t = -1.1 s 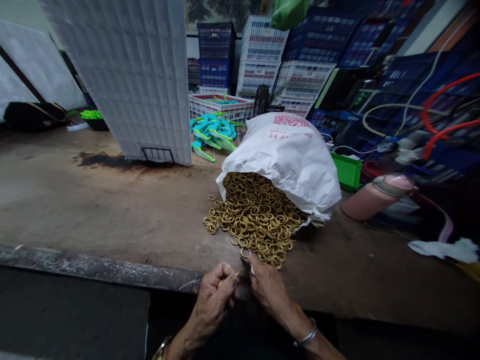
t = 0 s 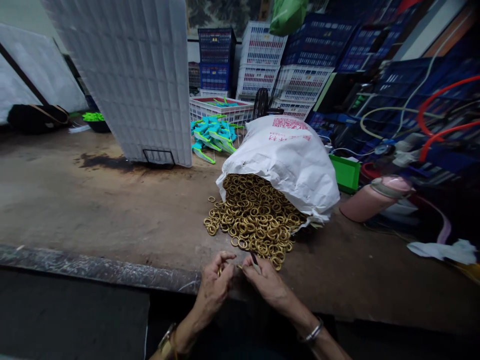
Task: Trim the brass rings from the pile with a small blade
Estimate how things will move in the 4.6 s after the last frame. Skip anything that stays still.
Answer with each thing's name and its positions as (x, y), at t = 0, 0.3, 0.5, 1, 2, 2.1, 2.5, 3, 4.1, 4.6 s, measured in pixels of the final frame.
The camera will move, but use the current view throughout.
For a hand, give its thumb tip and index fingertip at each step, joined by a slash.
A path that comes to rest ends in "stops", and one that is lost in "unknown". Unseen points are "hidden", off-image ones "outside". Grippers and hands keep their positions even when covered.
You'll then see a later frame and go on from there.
small blade with white handle: (255, 263) (255, 261) (252, 260) (252, 262) (243, 272) (245, 263) (241, 251) (246, 252) (251, 257) (251, 257)
brass ring: (240, 266) (238, 268) (237, 267) (237, 268) (233, 269) (236, 275) hidden hidden hidden hidden
handful of brass rings: (221, 270) (222, 273) (221, 273) hidden hidden hidden (217, 288) (217, 281) hidden hidden
left hand: (236, 263)/(235, 260) (239, 267)/(238, 273) (239, 265)/(237, 273) (237, 266)/(235, 279) (233, 270)/(232, 281) (234, 272)/(233, 283) (222, 263)/(225, 270) (224, 258)/(224, 262) (239, 263)/(238, 276) (234, 262)/(234, 275)
right hand: (243, 264)/(246, 273) (240, 262)/(244, 271) (239, 259)/(241, 271) (239, 260)/(242, 270) (252, 277)/(241, 270) (254, 271)/(244, 265) (250, 255)/(243, 249) (246, 255)/(241, 254) (238, 257)/(241, 267) (241, 257)/(240, 267)

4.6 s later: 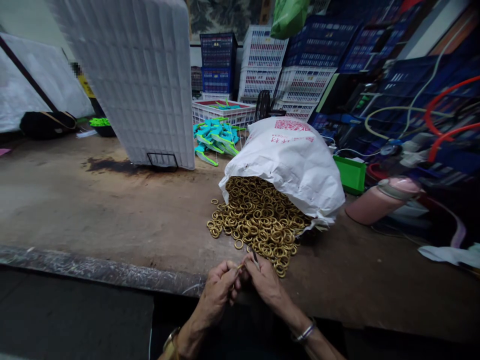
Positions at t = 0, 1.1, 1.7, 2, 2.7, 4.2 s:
small blade with white handle: (255, 260) (237, 249) (236, 262) (238, 259) (255, 259) (252, 272)
handful of brass rings: hidden (220, 299) (216, 289) (214, 291) (222, 281) hidden
left hand: (238, 265)/(238, 278) (227, 270)/(231, 282) (222, 265)/(222, 272) (223, 264)/(223, 269) (235, 277)/(242, 272) (235, 268)/(234, 276)
right hand: (244, 260)/(244, 271) (244, 254)/(241, 246) (244, 269)/(236, 262) (242, 264)/(239, 258) (239, 267)/(245, 269) (242, 268)/(242, 279)

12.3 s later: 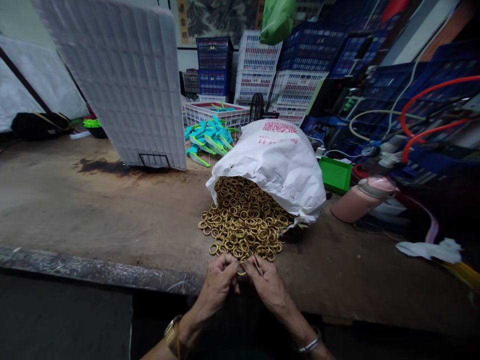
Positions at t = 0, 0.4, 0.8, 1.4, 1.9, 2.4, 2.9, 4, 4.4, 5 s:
small blade with white handle: (258, 266) (260, 272) (260, 269) (256, 278) (244, 285) (239, 289) (222, 266) (240, 258) (237, 264) (228, 276)
brass ring: (241, 269) (242, 272) (244, 273) (239, 279) (234, 282) (229, 285) hidden hidden hidden hidden
left hand: (242, 262)/(239, 268) (243, 267)/(239, 267) (245, 274)/(245, 286) (240, 282)/(240, 291) (235, 280)/(234, 294) (231, 289)/(233, 306) (205, 276)/(208, 283) (219, 277)/(227, 271) (222, 271)/(221, 284) (215, 269)/(215, 279)
right hand: (245, 261)/(248, 274) (244, 269)/(243, 274) (245, 263)/(245, 278) (246, 272)/(245, 285) (249, 293)/(237, 287) (247, 295)/(237, 290) (227, 269)/(223, 260) (225, 265)/(225, 264) (222, 265)/(226, 274) (232, 282)/(222, 282)

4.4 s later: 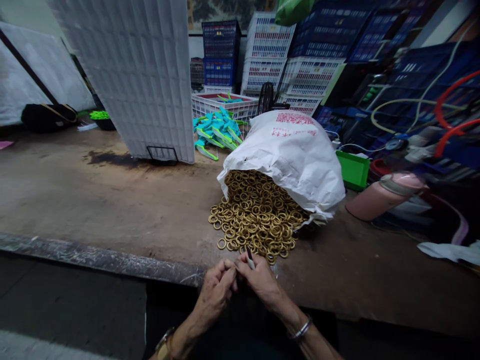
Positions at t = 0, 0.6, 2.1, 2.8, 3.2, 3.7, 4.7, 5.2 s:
small blade with white handle: (251, 260) (241, 271) (219, 248) (255, 263) (261, 263) (248, 277) (238, 248) (257, 254)
handful of brass rings: hidden hidden (201, 287) hidden hidden hidden (216, 289) (220, 288)
left hand: (236, 266)/(235, 278) (230, 264)/(229, 274) (211, 260)/(212, 266) (243, 274)/(242, 282) (246, 271)/(245, 282) (241, 269)/(239, 281) (220, 261)/(224, 274) (232, 260)/(234, 253)
right hand: (235, 260)/(239, 269) (244, 277)/(235, 277) (229, 251)/(222, 244) (240, 262)/(244, 272) (248, 261)/(249, 274) (253, 283)/(241, 278) (249, 253)/(240, 249) (241, 256)/(243, 264)

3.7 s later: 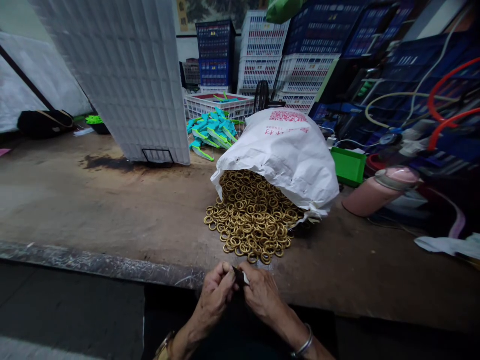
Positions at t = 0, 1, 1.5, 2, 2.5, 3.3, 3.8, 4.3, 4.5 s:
small blade with white handle: (243, 277) (233, 248) (251, 254) (247, 259) (245, 261) (238, 265) (228, 245) (235, 257) (234, 262)
brass ring: hidden hidden (235, 262) (231, 265) (230, 267) (231, 278) hidden hidden hidden
handful of brass rings: hidden (210, 291) (214, 289) (217, 288) (221, 286) (211, 286) (205, 287) (211, 282) hidden
left hand: (234, 270)/(233, 282) (213, 263)/(218, 275) (226, 261)/(228, 254) (231, 266)/(236, 270) (229, 263)/(230, 277) (226, 274)/(226, 286) (211, 262)/(216, 262) (217, 255)/(220, 255) (223, 258)/(225, 264)
right hand: (249, 284)/(236, 279) (245, 253)/(236, 249) (235, 257)/(237, 265) (232, 262)/(234, 269) (232, 258)/(234, 270) (246, 273)/(237, 265) (236, 249)/(234, 243) (238, 261)/(230, 253) (231, 262)/(228, 262)

